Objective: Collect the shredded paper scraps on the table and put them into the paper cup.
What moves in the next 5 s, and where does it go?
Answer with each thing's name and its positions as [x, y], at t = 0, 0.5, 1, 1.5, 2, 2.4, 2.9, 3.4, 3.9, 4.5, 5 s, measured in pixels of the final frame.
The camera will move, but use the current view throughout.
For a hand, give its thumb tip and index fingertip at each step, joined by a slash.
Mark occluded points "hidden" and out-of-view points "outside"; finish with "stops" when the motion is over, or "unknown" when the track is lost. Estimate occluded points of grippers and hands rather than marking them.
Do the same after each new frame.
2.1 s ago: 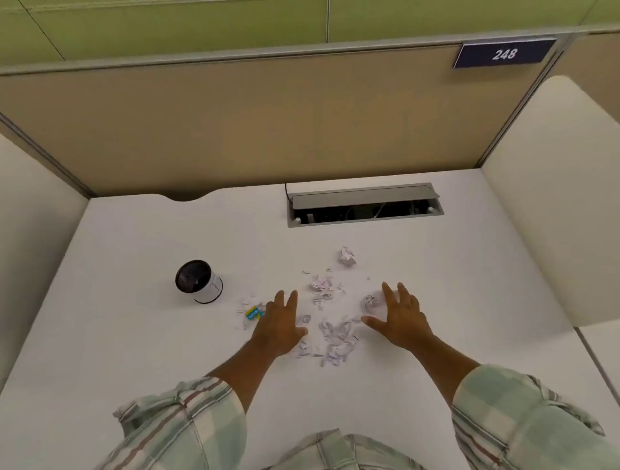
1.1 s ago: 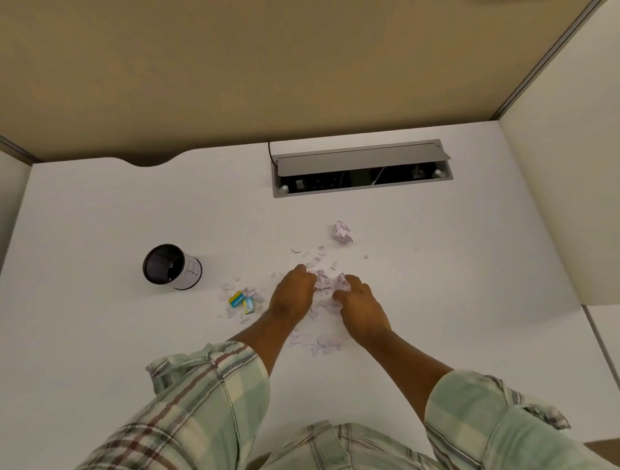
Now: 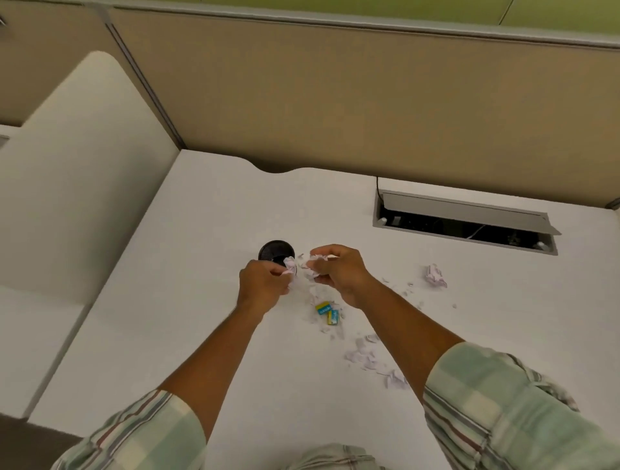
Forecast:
shredded white paper scraps: [298, 265] [272, 258] [286, 260] [378, 360] [378, 360] [378, 360] [378, 360] [378, 360] [378, 360] [341, 351] [350, 339]
crumpled paper ball: [435, 276] [435, 276] [435, 276] [435, 276] [435, 276] [435, 276] [435, 276] [435, 276] [417, 292] [360, 332] [365, 334]
crumpled paper ball: [316, 262] [272, 254] [282, 258] stops
left hand: [289, 275]/[290, 277] [260, 264]/[255, 270] [268, 263]/[265, 266] [264, 255]/[269, 251] [280, 287]/[279, 273] [281, 267]/[277, 275] [253, 254]/[260, 246] [307, 306]/[277, 289] [351, 334]/[320, 306] [340, 334]/[326, 321] [328, 339]/[331, 340]
right hand: [306, 265]/[310, 256] [265, 258]/[274, 241] [289, 254]/[292, 251] [326, 269]/[323, 267] [352, 292]/[349, 294] [358, 301]/[354, 302] [385, 302]/[378, 303] [443, 282]/[457, 267] [402, 319]/[415, 296] [365, 362]/[357, 348] [373, 344]/[368, 343]

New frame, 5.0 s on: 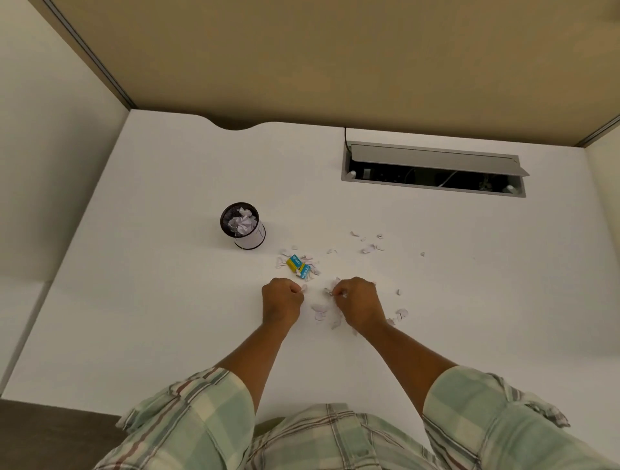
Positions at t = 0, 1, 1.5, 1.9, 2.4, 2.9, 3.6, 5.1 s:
shredded white paper scraps: [325, 296] [251, 218] [251, 225] [256, 222] [344, 319] stops
left hand: [296, 294]/[300, 296] [223, 222]/[223, 220] [230, 221]/[227, 223] [228, 223]/[231, 220] [247, 226]/[245, 224] [240, 223]/[245, 223] [288, 263]/[287, 255] [336, 320]/[334, 320]
right hand: [341, 296]/[336, 295] [237, 217]/[241, 211] [242, 218]/[243, 219] [251, 211]/[246, 214] [287, 224]/[283, 225] [325, 255]/[320, 254] [401, 299]/[409, 287] [357, 327]/[352, 329]

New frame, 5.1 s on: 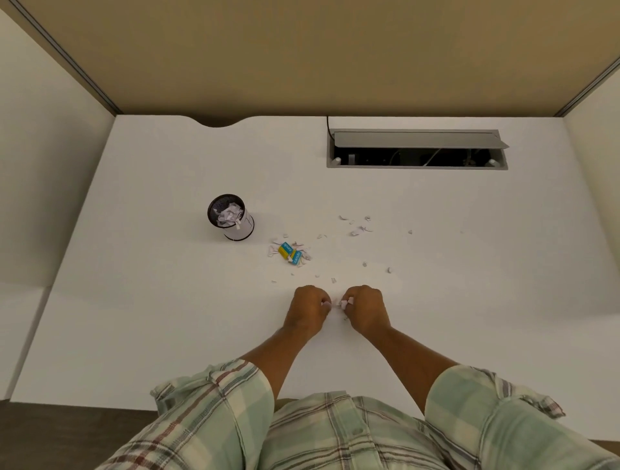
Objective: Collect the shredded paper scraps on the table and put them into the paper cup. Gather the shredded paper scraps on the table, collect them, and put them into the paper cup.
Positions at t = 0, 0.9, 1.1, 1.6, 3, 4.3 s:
shredded white paper scraps: [339, 303] [255, 220] [235, 210] [231, 210] stops
left hand: [329, 300]/[327, 301] [222, 225]/[225, 225] [211, 211]/[216, 213] [208, 210]/[214, 215] [295, 295]/[289, 290] [283, 251]/[281, 249]
right hand: [350, 306]/[345, 308] [256, 220]/[255, 222] [236, 212]/[233, 211] [230, 207]/[228, 204] [385, 303]/[393, 302] [300, 259]/[304, 254]

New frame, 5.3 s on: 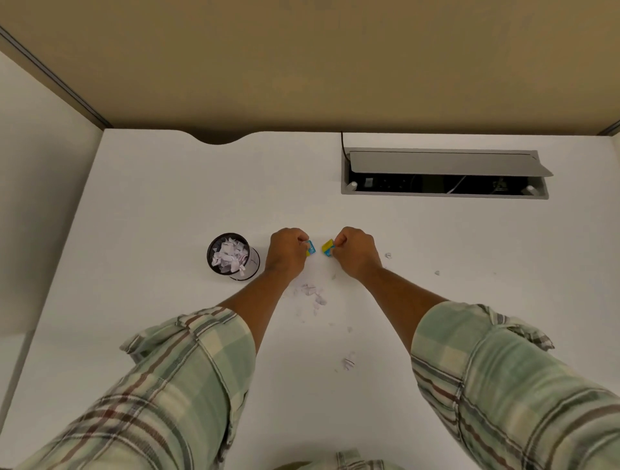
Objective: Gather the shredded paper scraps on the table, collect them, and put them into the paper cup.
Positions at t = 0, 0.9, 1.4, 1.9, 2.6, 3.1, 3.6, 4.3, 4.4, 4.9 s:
shredded white paper scraps: [313, 295] [328, 300] [338, 329] [334, 335] [337, 348] stops
left hand: [300, 244]/[303, 240] [329, 306]/[322, 287] [331, 319]/[315, 291] [325, 307]/[308, 275] [342, 360]/[330, 322] [333, 305]/[320, 273] [332, 316]/[321, 282] [340, 364]/[331, 326] [327, 355]/[317, 323] [297, 343]/[292, 335]
right hand: [336, 248]/[337, 248] [335, 295]/[330, 287] [356, 303]/[359, 281] [339, 285]/[345, 256] [345, 352]/[337, 318] [436, 294]/[455, 269] [435, 296]/[453, 273] [350, 362]/[355, 325] [356, 354]/[358, 318] [411, 329]/[408, 318]

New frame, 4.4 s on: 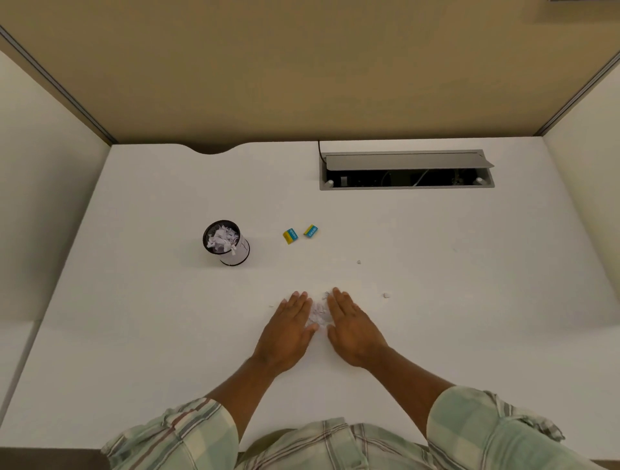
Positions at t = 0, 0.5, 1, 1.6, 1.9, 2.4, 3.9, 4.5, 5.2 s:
shredded white paper scraps: [320, 312] [321, 315] [320, 311] [322, 323] [316, 318] [314, 319] [222, 233] stops
left hand: [310, 321]/[301, 295] [284, 313]/[280, 309] [314, 315]/[303, 298] [335, 335]/[311, 305] [308, 317]/[306, 321] [310, 319]/[311, 327] [202, 234]/[210, 235] [192, 226]/[201, 221] [283, 295]/[285, 293]
right hand: [335, 318]/[337, 290] [382, 296]/[380, 288] [347, 282]/[349, 275] [317, 304]/[319, 293] [326, 327]/[315, 306] [325, 316]/[321, 320] [240, 224]/[229, 225] [249, 226]/[243, 227] [335, 293]/[327, 296]

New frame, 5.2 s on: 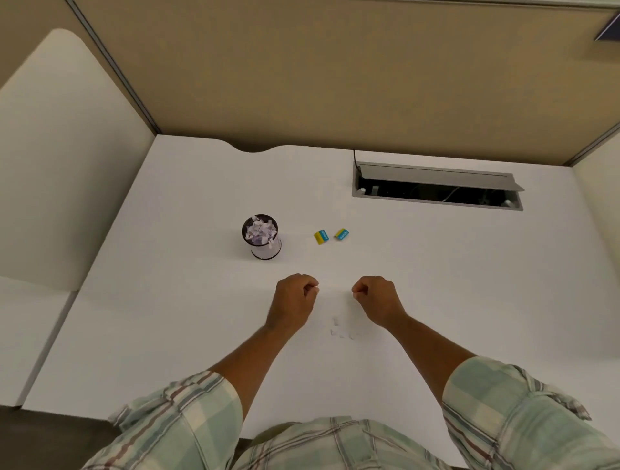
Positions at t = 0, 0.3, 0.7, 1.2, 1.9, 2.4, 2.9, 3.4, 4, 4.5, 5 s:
shredded white paper scraps: [260, 231] [260, 231] [260, 231] [340, 329] [346, 331] [324, 318] [269, 230] [259, 226] stops
left hand: [315, 291]/[317, 290] [335, 320]/[328, 307] [340, 343]/[335, 320] [342, 342]/[339, 322] [339, 329]/[342, 329] [315, 317]/[323, 319] [263, 233]/[264, 232] [249, 231]/[246, 230] [249, 221]/[248, 225] [307, 273]/[305, 272] [331, 346]/[329, 331]
right hand: [364, 295]/[356, 297] [391, 295]/[382, 298] [383, 280]/[381, 277] [354, 330]/[353, 321] [359, 330]/[351, 335] [353, 316]/[355, 314] [276, 232]/[276, 229] [268, 223]/[265, 220] [272, 223]/[272, 221] [322, 271]/[323, 271] [354, 342]/[354, 321]

